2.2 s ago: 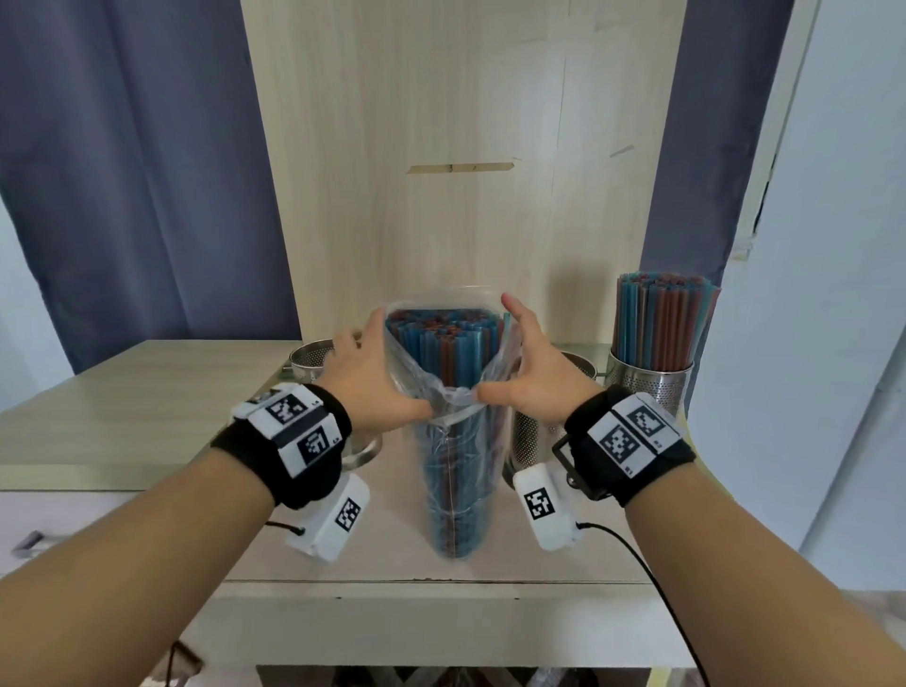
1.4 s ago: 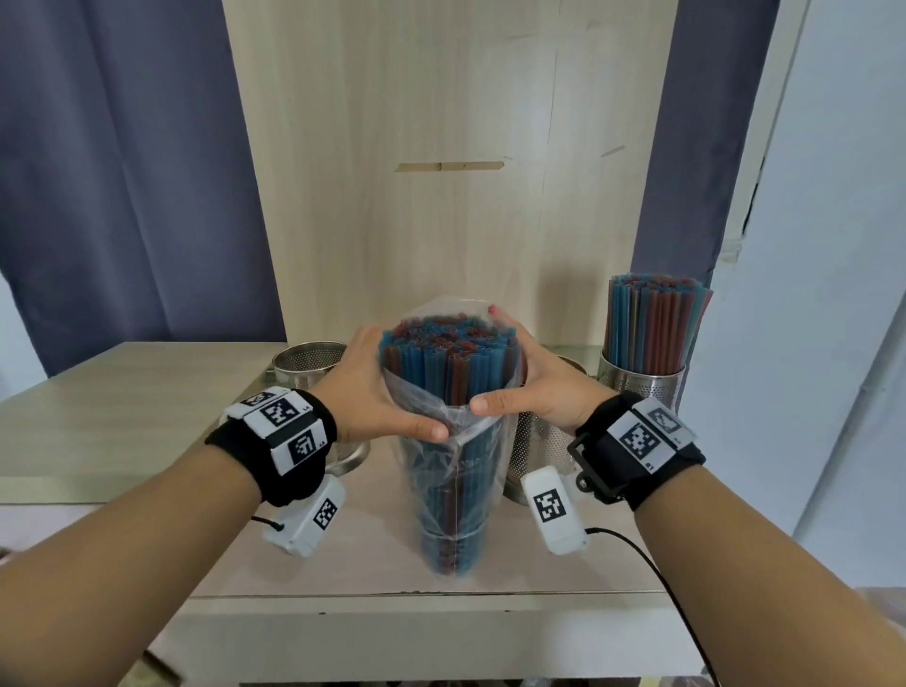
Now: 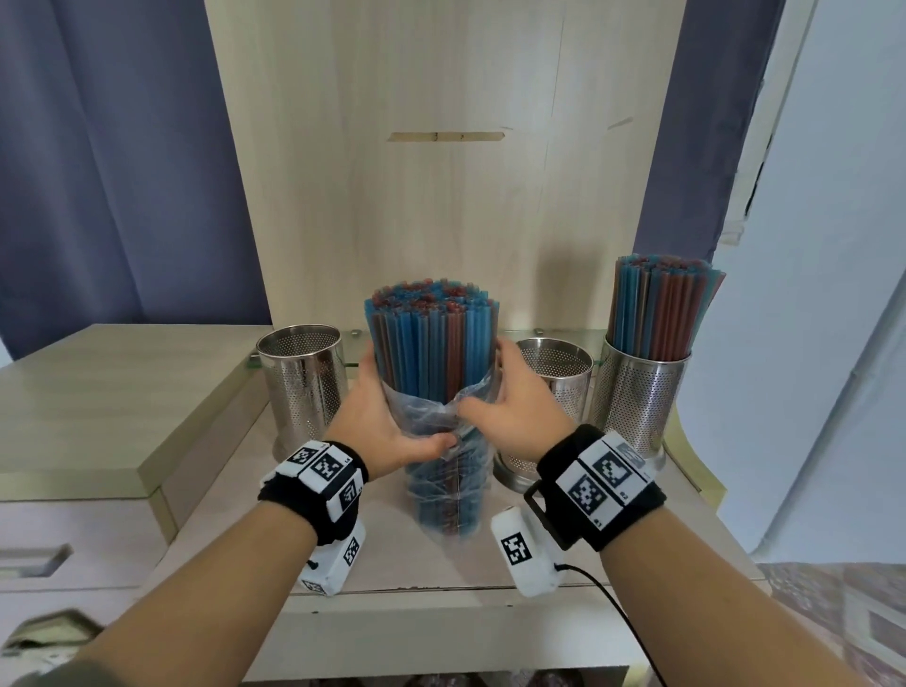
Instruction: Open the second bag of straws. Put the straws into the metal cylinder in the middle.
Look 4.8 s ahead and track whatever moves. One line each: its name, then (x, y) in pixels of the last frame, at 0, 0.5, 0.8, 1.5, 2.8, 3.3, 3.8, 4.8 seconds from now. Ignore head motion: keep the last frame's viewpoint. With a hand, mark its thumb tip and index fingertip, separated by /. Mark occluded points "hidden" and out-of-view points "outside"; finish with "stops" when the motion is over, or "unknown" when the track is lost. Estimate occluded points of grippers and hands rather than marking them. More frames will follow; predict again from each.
clear plastic bag of straws: (440, 404) (439, 390) (421, 384) (411, 387) (426, 382) stops
bunch of red and blue straws: hidden hidden hidden (455, 368) (517, 249) (590, 198) (555, 334) (540, 336)
left hand: (455, 437)/(401, 339) (460, 426)/(406, 344) (452, 419)/(387, 345) (428, 390)/(354, 336) (430, 384)/(361, 353) stops
right hand: (455, 398)/(470, 334) (424, 380)/(462, 328) (414, 353)/(453, 317) (441, 326)/(452, 336) (524, 183)/(520, 185) (597, 120)/(597, 121) (537, 292)/(536, 296) (458, 314)/(511, 275)

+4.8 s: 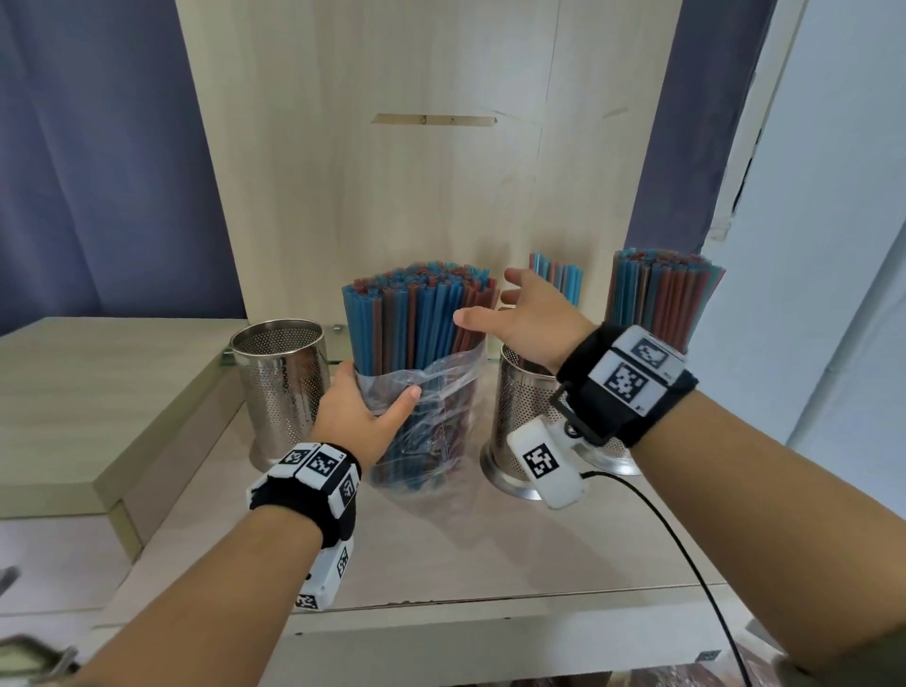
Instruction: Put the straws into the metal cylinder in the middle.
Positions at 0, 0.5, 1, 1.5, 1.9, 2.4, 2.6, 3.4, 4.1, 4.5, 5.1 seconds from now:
clear plastic bag of straws: (418, 380) (417, 379) (397, 377) (404, 379) (403, 379) (402, 379) (406, 380) stops
bunch of mostly blue straws: hidden hidden (443, 347) (448, 345) (443, 352) (450, 340) (464, 323) (478, 279) (517, 225) (587, 181) (565, 272)
right hand: (452, 310)/(506, 269) (426, 317)/(472, 291) (413, 326)/(429, 313) (422, 318)/(431, 330) (419, 330)/(425, 328) (431, 296)/(438, 300) (443, 270)/(450, 277) (449, 213)/(474, 211) (517, 129)/(535, 137) (588, 84)/(605, 91) (545, 209)/(567, 216)

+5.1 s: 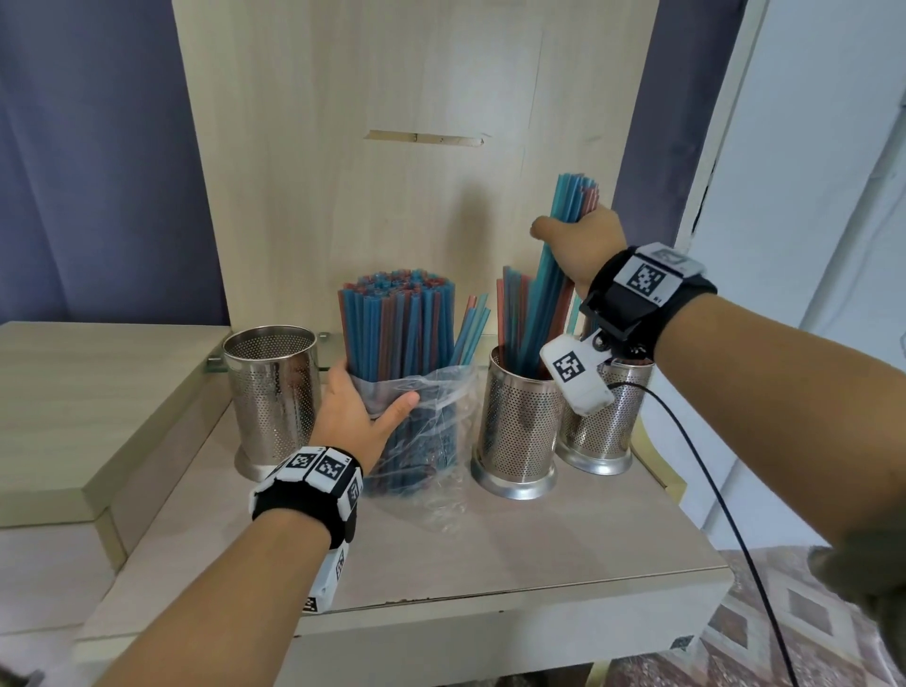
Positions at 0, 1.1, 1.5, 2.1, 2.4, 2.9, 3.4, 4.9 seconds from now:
bunch of mostly blue straws: (552, 283) (530, 331) (521, 345) hidden hidden hidden hidden hidden
right hand: (534, 225)/(554, 231) (510, 280)/(527, 275) (500, 297)/(550, 281) (547, 284)/(527, 268) (477, 336)/(480, 319) (411, 351)/(480, 280) (403, 348)/(444, 320) (408, 352)/(418, 358)

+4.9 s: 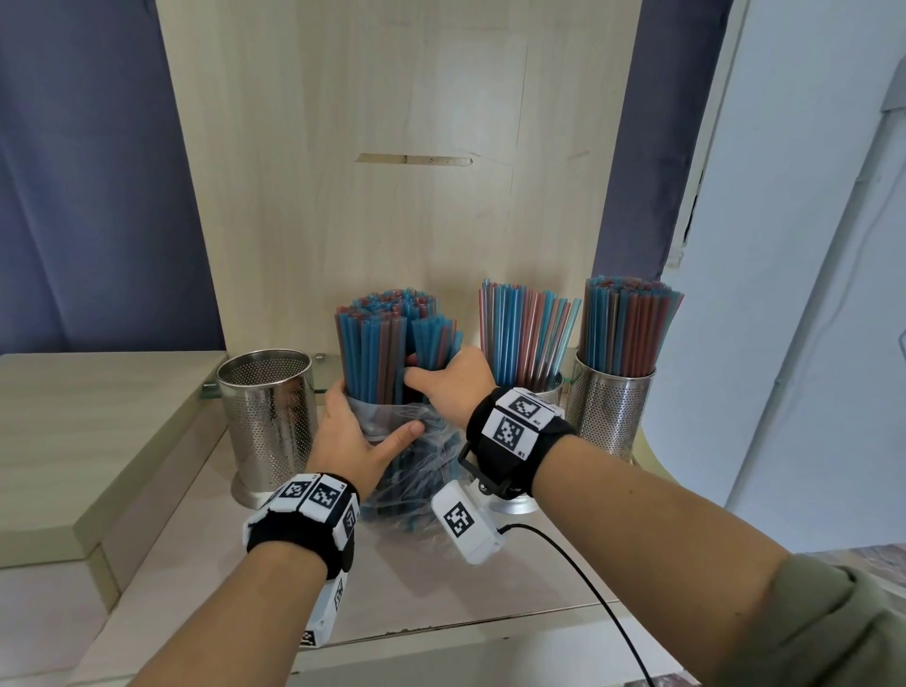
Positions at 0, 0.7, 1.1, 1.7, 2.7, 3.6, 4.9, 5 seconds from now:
bunch of mostly blue straws: (433, 375) (441, 365) (481, 319) (579, 200) (530, 330) (510, 357) hidden hidden
right hand: (402, 373)/(413, 378) (419, 340)/(427, 353) (478, 262)/(478, 274) (583, 117)/(596, 127) (504, 266)/(512, 286) (495, 278)/(545, 240) (393, 366)/(419, 333) (398, 360)/(419, 335)

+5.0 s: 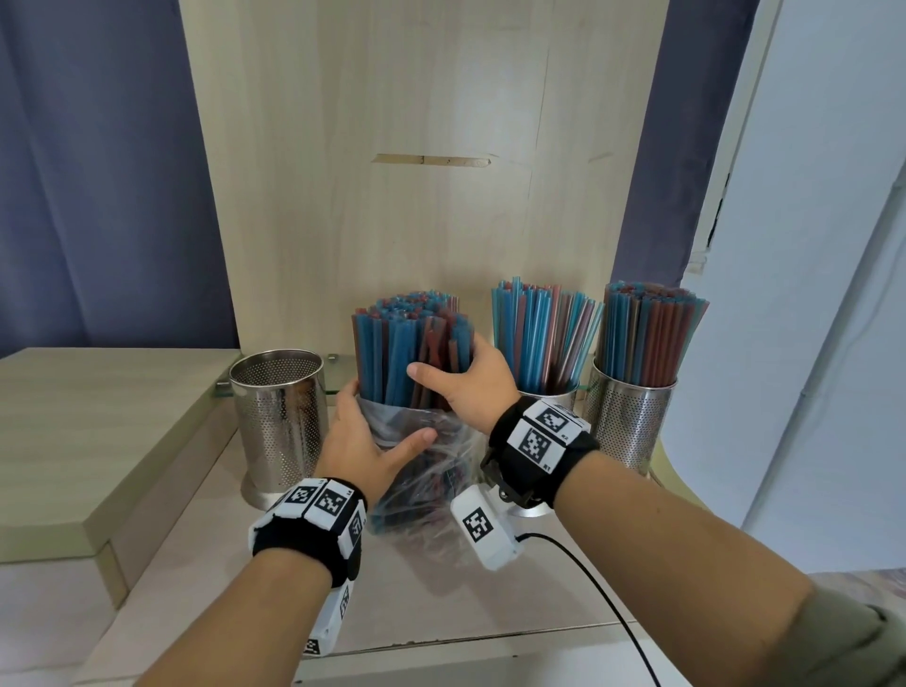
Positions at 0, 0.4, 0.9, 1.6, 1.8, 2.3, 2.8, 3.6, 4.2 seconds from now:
bunch of mostly red straws: (444, 380) (449, 379) (454, 374) (472, 346) (475, 333) (484, 304) (502, 288) (601, 220) (604, 250)
right hand: (411, 364)/(432, 338) (422, 350)/(429, 341) (433, 346)/(438, 335) (465, 285)/(468, 283) (464, 275)/(469, 269) (478, 241)/(482, 237) (507, 215)/(511, 209) (615, 128)/(626, 125) (606, 170)/(619, 161)

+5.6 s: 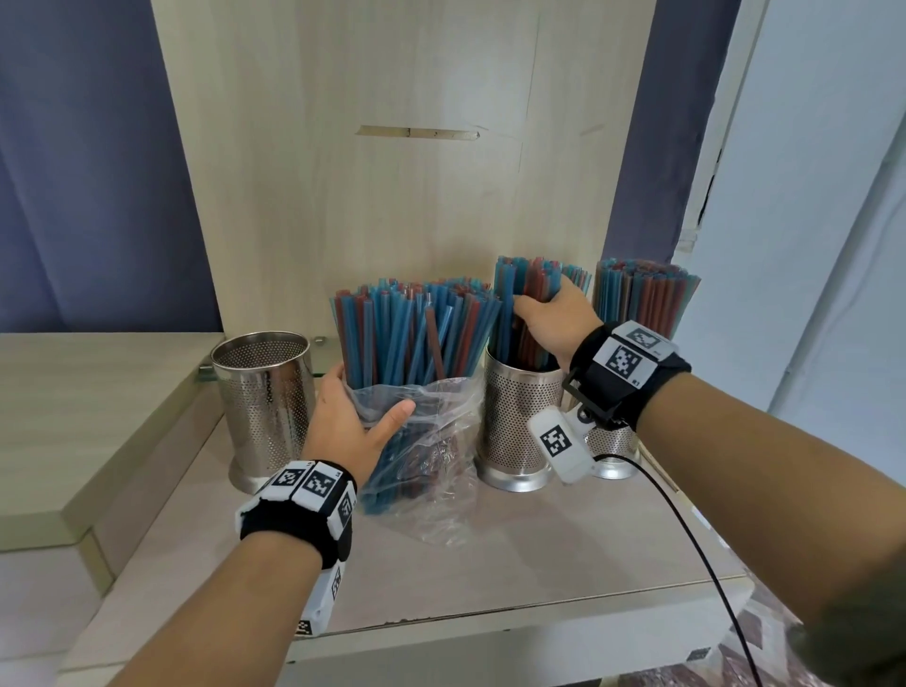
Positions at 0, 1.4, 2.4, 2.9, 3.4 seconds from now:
right hand: (501, 293)/(511, 293) (518, 300)/(598, 263) (361, 343)/(462, 297) (393, 358)/(419, 328) (414, 339)/(423, 327)

